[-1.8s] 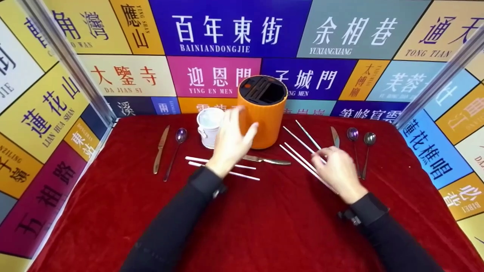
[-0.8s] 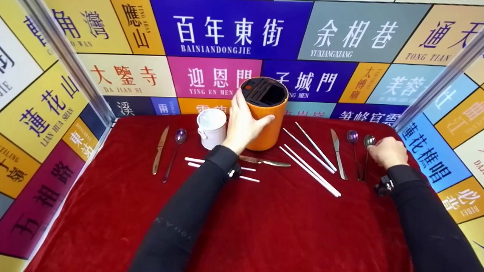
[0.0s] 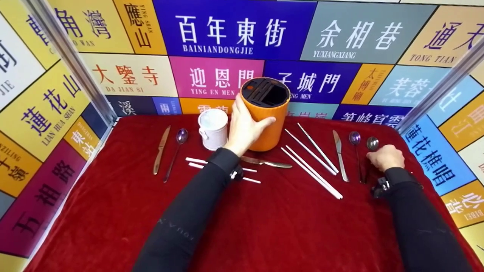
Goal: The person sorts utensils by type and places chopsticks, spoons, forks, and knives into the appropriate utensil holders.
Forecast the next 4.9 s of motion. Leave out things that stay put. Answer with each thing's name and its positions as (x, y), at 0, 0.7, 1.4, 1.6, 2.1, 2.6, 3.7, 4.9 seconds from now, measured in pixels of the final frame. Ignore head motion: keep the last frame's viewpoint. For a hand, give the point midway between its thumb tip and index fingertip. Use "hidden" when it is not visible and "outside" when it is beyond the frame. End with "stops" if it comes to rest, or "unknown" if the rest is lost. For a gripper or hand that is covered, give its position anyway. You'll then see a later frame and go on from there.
dark silver spoon: (370, 156) (370, 138) (339, 64) (326, 53) (289, 73) (280, 84) (274, 96) hidden
right hand: (378, 154) (372, 131) (339, 65) (324, 54) (290, 71) (280, 88) (277, 102) (292, 96)

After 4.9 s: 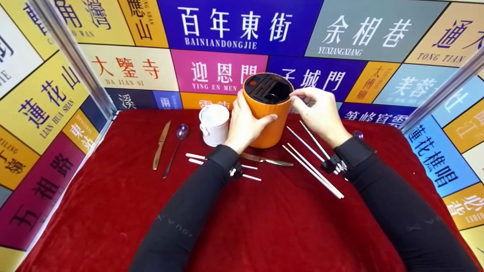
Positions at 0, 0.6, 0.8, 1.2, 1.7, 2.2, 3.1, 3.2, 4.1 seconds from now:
purple spoon: (358, 136) (358, 136) (358, 136) (358, 136) (358, 136) (361, 154) (361, 153) (362, 153) (355, 114)
right hand: (296, 93) (328, 90) (340, 98) (359, 116) (364, 145) (367, 148) (368, 147) (369, 148) (359, 106)

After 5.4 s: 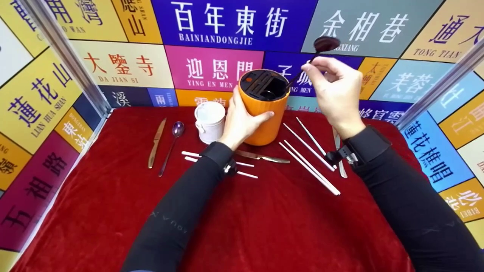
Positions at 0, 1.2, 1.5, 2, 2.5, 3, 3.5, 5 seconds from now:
purple spoon: (309, 65) (277, 94) (278, 90) (278, 89) hidden hidden hidden hidden
right hand: (310, 62) (279, 94) (278, 94) (281, 94) (290, 98) (306, 96) (317, 89) (319, 136)

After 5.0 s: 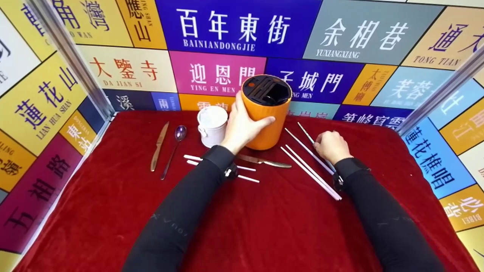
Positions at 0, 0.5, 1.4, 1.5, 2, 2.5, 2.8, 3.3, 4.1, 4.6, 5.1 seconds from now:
light blue chopstick: (313, 141) (314, 143) (328, 95) (329, 86) (347, 46) (342, 36) (334, 38) (309, 63) (299, 74) (298, 77) (293, 83)
right hand: (320, 141) (321, 142) (331, 95) (331, 88) (343, 49) (339, 37) (330, 41) (312, 59) (297, 78) (294, 86) (297, 88)

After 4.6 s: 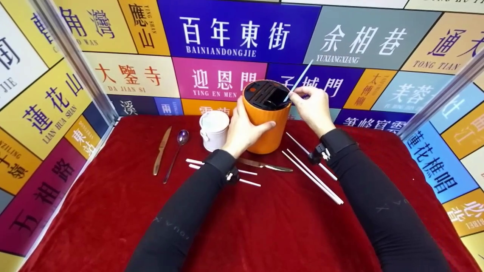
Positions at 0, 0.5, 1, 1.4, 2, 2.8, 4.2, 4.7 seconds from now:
lilac chopstick: (309, 154) (309, 154) (309, 154) (309, 154) (309, 154) (309, 154) (313, 143) (316, 112)
right hand: (295, 91) (298, 93) (304, 90) (313, 93) (314, 120) (311, 148) (315, 139) (320, 110)

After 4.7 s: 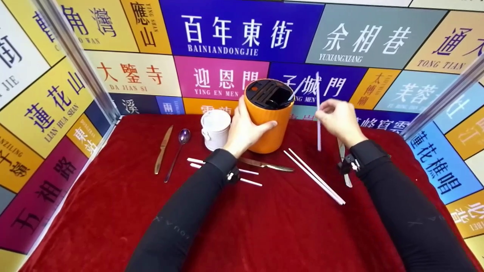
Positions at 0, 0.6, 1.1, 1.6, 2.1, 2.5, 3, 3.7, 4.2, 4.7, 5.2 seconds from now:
lilac chopstick: (318, 112) (335, 71) (348, 50) (348, 39) (335, 48) (322, 63) (306, 77) (302, 82) (301, 84) (296, 86) (297, 85)
right hand: (322, 109) (337, 72) (344, 52) (342, 43) (330, 52) (322, 62) (309, 74) (301, 85) (299, 91) (299, 91) (303, 89)

